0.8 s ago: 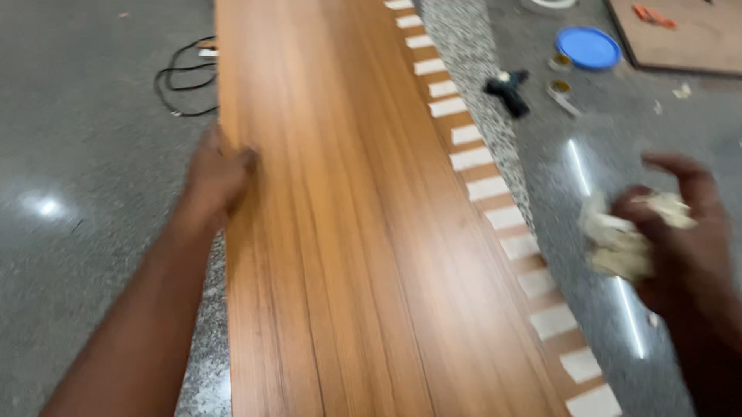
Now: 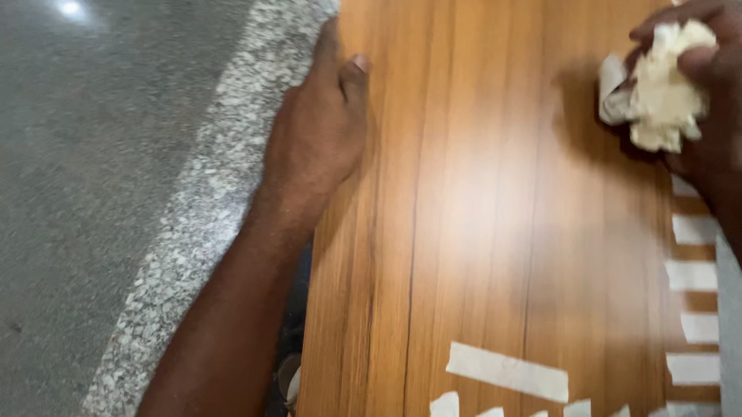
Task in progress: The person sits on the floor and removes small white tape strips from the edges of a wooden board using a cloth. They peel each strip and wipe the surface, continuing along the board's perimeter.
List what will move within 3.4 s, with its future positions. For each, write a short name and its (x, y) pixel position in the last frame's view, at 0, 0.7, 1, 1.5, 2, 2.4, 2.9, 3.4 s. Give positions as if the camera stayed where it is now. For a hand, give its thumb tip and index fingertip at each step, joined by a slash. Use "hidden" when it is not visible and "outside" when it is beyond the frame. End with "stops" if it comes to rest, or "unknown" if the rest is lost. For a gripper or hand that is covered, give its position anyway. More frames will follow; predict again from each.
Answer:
wooden laminate board: (499, 197) (384, 171) (384, 138) (606, 176) stops
crumpled wad of masking tape: (661, 87) (658, 189) (657, 228) (655, 303) (507, 356) (506, 346) (506, 336) (537, 376)
short white tape strip: (444, 407) (444, 407) (444, 407) (412, 280) (486, 323) hidden hidden hidden
short white tape strip: (490, 412) (490, 412) (490, 412) (490, 412) (490, 412) (622, 317) (605, 318) (543, 324)
left hand: (355, 62)/(325, 24) (325, 246)/(346, 236) (311, 266)/(340, 250) (402, 268)/(409, 256) (503, 364)/(513, 354) (595, 306)/(621, 285) (589, 309)/(594, 291) (567, 384)/(577, 365)
right hand: (637, 81)/(645, 10) (439, 286)/(442, 257) (479, 252)/(490, 226) (584, 265)/(563, 235) (491, 325)/(462, 317) (504, 293)/(498, 279) (509, 306)/(503, 285) (527, 336)/(495, 319)

